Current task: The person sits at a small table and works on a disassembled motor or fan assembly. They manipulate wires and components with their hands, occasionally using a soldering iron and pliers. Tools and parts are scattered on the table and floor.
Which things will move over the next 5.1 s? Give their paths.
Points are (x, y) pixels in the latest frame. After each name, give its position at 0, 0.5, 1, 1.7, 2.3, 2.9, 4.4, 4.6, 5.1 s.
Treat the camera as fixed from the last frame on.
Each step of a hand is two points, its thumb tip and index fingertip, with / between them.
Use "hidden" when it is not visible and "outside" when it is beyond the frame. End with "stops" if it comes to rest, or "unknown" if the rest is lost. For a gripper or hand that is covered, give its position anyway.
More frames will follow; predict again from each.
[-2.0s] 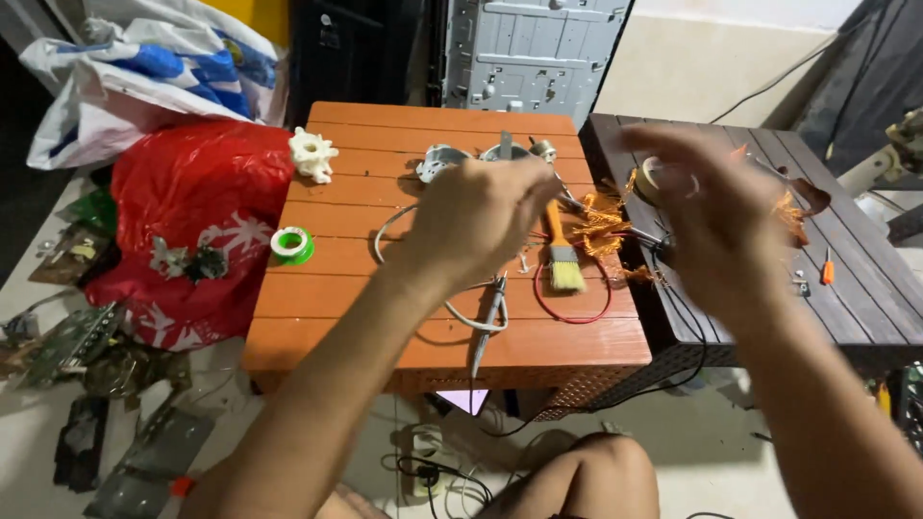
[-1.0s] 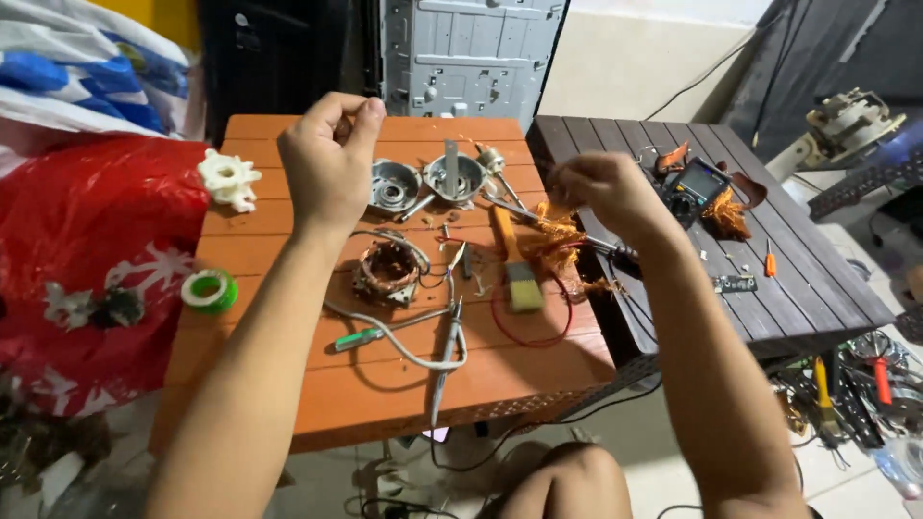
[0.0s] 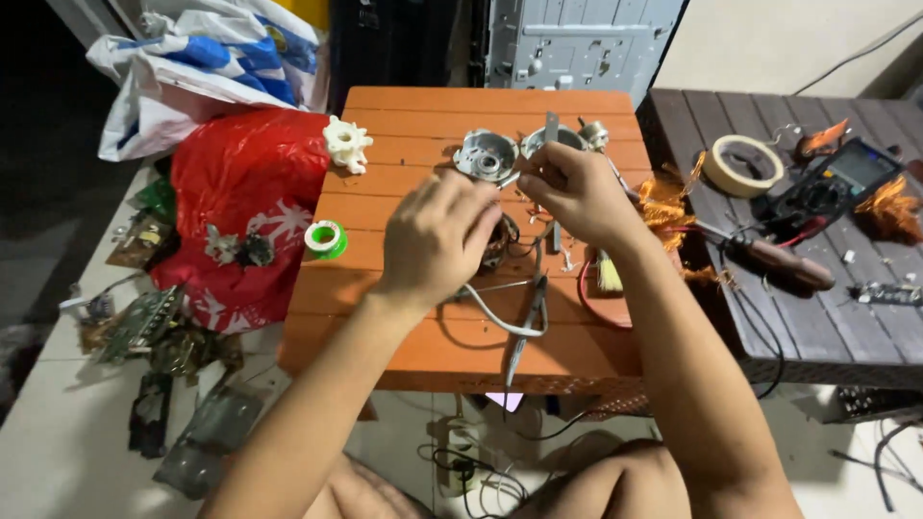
left hand: (498, 209)/(497, 194) (483, 225)/(481, 219) (480, 226)/(475, 220) (475, 226)/(475, 223) (478, 233)/(484, 212) (479, 234)/(479, 231) (488, 229)/(484, 227) (491, 234)/(486, 232) (491, 240)/(493, 230)
right hand: (526, 186)/(529, 181) (506, 225)/(512, 224) (501, 236)/(499, 228) (494, 233)/(497, 238) (493, 230)/(507, 237) (496, 227)/(503, 237) (496, 235)/(507, 239) (498, 233)/(507, 238) (499, 228)/(508, 233)

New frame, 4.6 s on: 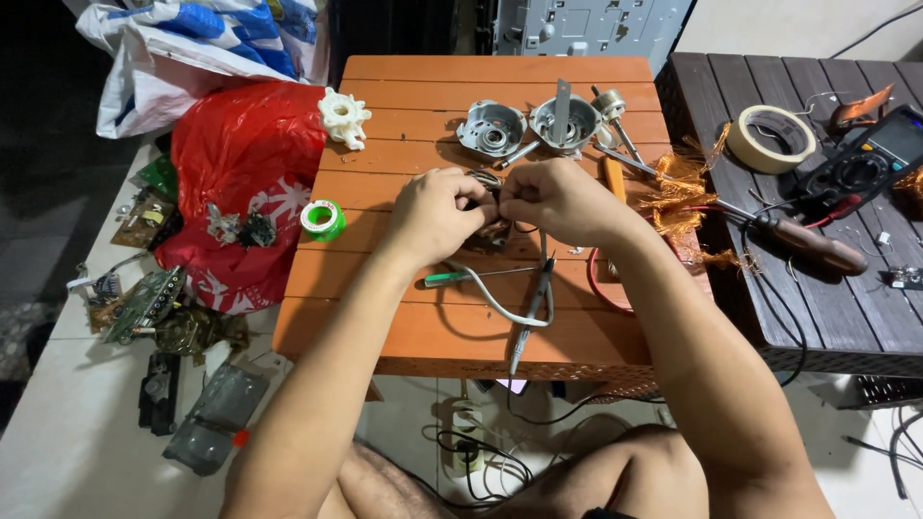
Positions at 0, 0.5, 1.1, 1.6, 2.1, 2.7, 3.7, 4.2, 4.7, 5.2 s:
right hand: (502, 211)/(512, 216) (504, 205)/(513, 211) (500, 209)/(514, 217) (508, 217)/(517, 216) (513, 205)/(508, 213) (508, 207)/(505, 218) (503, 216)/(514, 219) (512, 164)/(526, 182) stops

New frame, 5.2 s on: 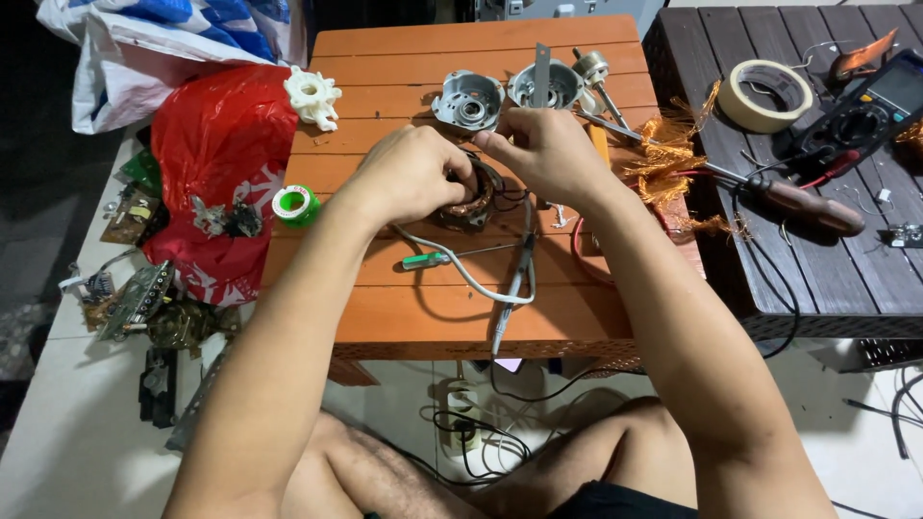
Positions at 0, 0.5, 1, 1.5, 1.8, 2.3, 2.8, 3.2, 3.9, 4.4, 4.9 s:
left hand: (460, 194)/(477, 192) (456, 196)/(479, 192) (467, 198)/(477, 188) (464, 194)/(474, 189) (461, 194)/(477, 193) (456, 170)/(455, 178) (466, 171)/(462, 166) (450, 156)/(443, 144) (474, 175)/(473, 167) (480, 171)/(482, 166) (476, 168)/(478, 166)
right hand: (483, 139)/(500, 156) (485, 138)/(500, 153) (489, 201)/(490, 183) (499, 200)/(496, 180) (503, 197)/(496, 179) (502, 170)/(501, 174) (498, 159)/(492, 158) (503, 154)/(495, 152) (510, 150)/(501, 145) (506, 156)/(500, 156) (497, 177)/(497, 178)

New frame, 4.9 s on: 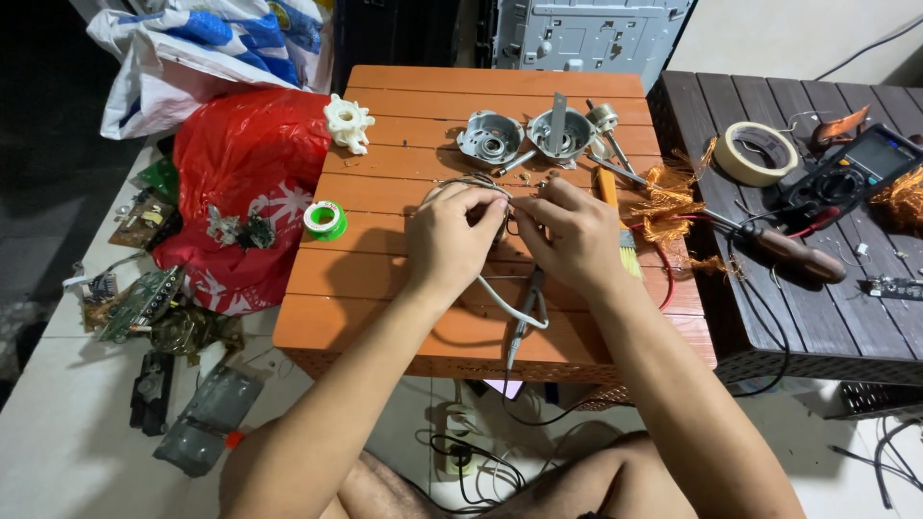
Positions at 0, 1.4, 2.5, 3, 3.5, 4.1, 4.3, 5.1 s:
left hand: (501, 200)/(502, 198) (504, 211)/(504, 214) (512, 214)/(510, 212) (514, 216)/(508, 213) (512, 219)/(509, 217) (506, 218)/(510, 214) (508, 215)/(512, 213) (505, 209)/(503, 208)
right hand: (521, 209)/(521, 210) (522, 202)/(509, 201) (526, 203)/(525, 204) (524, 203)/(527, 204) (526, 206)/(520, 198) (527, 207)/(519, 212) (522, 210)/(522, 214) (527, 191)/(517, 187)

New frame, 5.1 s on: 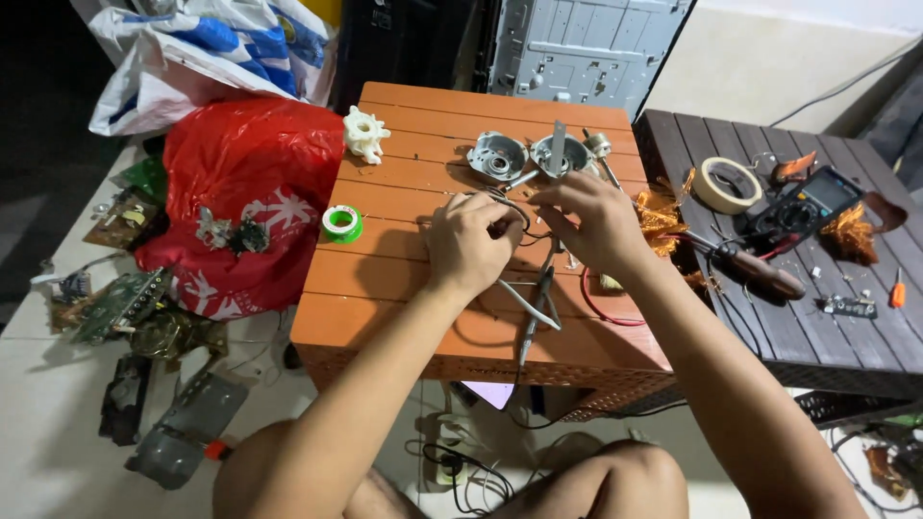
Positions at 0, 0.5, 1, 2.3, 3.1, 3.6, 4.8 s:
right hand: (543, 205)/(535, 201) (533, 216)/(532, 214) (540, 223)/(537, 214) (546, 216)/(540, 215) (537, 219)/(535, 220) (535, 223)/(535, 222) (534, 225)/(535, 229)

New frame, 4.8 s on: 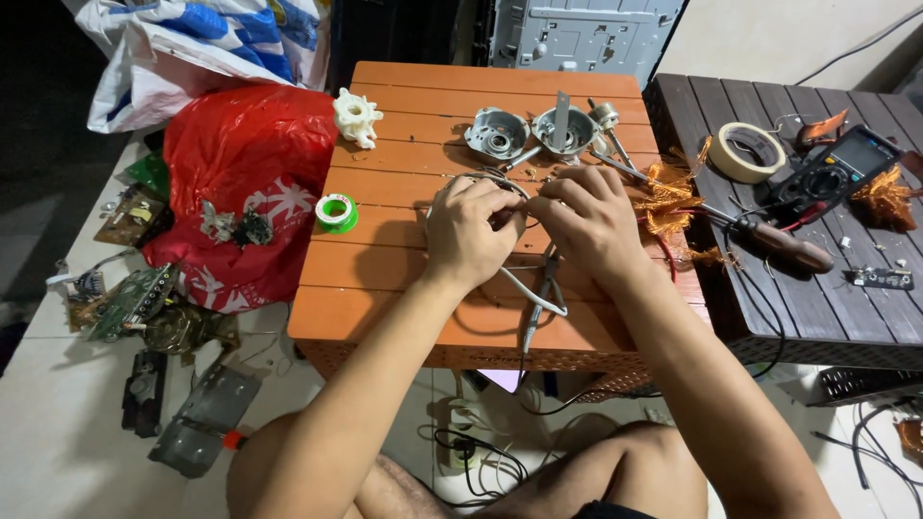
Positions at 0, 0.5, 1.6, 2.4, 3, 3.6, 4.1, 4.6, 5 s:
right hand: (532, 204)/(534, 208) (530, 194)/(539, 205) (549, 195)/(555, 209) (536, 207)/(537, 210) (531, 203)/(542, 207) (541, 199)/(539, 200) (529, 209)/(538, 210) (551, 196)/(556, 191) (530, 210)/(537, 202)

